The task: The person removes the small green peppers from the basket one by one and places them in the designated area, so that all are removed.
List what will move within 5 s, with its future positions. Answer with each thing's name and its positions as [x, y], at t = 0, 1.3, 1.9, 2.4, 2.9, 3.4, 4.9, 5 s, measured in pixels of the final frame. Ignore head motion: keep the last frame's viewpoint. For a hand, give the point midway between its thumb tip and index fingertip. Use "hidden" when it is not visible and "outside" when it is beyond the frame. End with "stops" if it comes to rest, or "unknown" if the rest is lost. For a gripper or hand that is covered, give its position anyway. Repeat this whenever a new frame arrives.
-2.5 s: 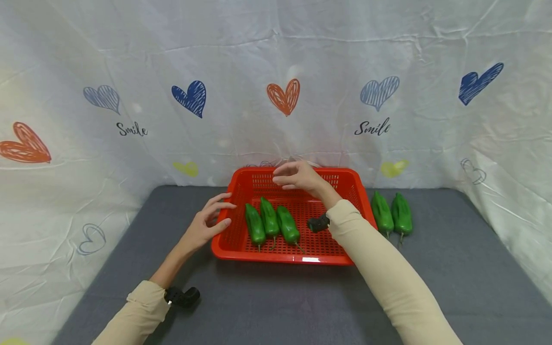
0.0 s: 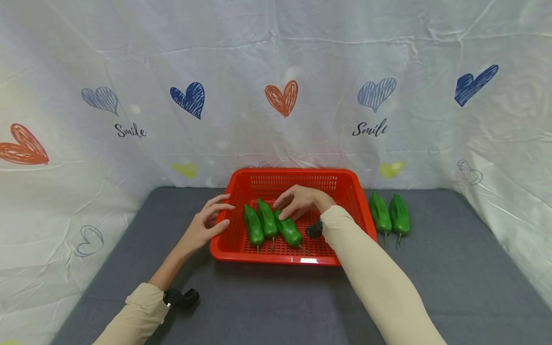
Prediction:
small green pepper: [288, 229] [289, 229] [288, 228] [289, 228] [291, 222] [286, 209] [287, 185] [291, 184]
right hand: [275, 213] [280, 215] [281, 216] [283, 215] [286, 209] [284, 197] [289, 171] [293, 171]

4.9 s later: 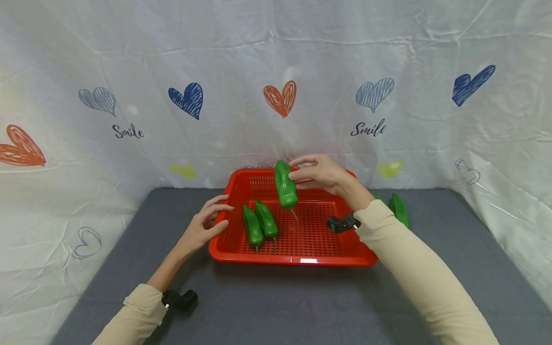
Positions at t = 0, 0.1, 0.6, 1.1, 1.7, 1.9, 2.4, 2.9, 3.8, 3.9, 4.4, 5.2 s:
small green pepper: [285, 185] [290, 184] [318, 183] [345, 184] [385, 188] [397, 192] [415, 202] [421, 210] [417, 217] stops
right hand: [288, 171] [292, 171] [321, 169] [348, 170] [390, 175] [403, 180] [422, 192] [428, 200] [423, 207] [424, 207] [431, 200] [399, 183]

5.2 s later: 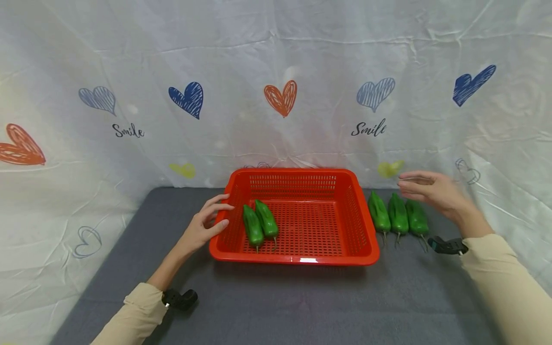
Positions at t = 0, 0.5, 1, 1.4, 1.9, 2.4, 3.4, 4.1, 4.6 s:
right hand: [399, 183] [380, 176] [357, 166] [337, 163] [308, 161] [283, 171] [269, 188] [266, 200] [263, 205]

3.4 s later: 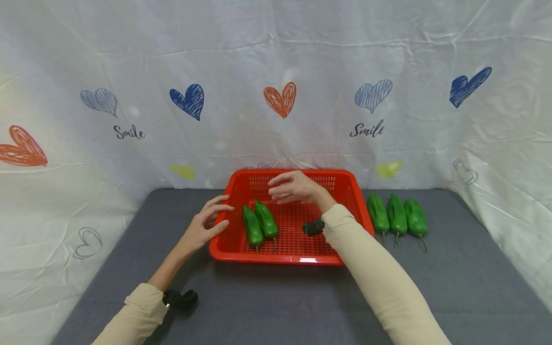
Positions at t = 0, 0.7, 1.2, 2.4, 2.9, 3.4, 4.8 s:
small green pepper: [267, 220] [267, 220] [266, 221] [268, 215] [268, 208] [269, 200] [291, 183]
right hand: [268, 189] [266, 200] [262, 205] [262, 204] [264, 195] [266, 188] [291, 169]

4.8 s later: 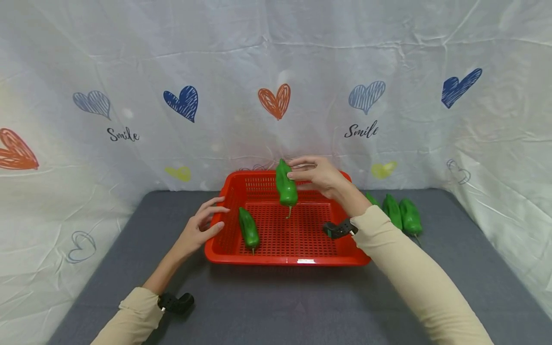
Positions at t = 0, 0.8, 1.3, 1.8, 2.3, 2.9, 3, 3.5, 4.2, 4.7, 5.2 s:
small green pepper: [286, 184] [314, 187] [338, 192] [362, 197] [386, 205] [408, 210] [413, 211] [426, 212] [433, 215] [429, 216] [428, 216]
right hand: [286, 170] [315, 172] [337, 176] [358, 181] [384, 190] [407, 197] [411, 198] [426, 199] [433, 206] [428, 206] [431, 196]

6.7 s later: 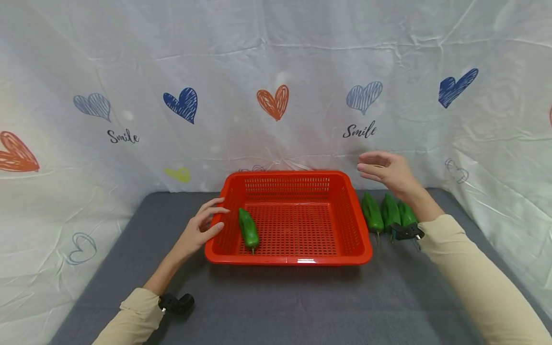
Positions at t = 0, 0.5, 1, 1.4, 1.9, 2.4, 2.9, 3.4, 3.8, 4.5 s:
right hand: [357, 163] [334, 159] [308, 161] [291, 167] [276, 173] [264, 179] [253, 188] [248, 201] [248, 209] [243, 216]

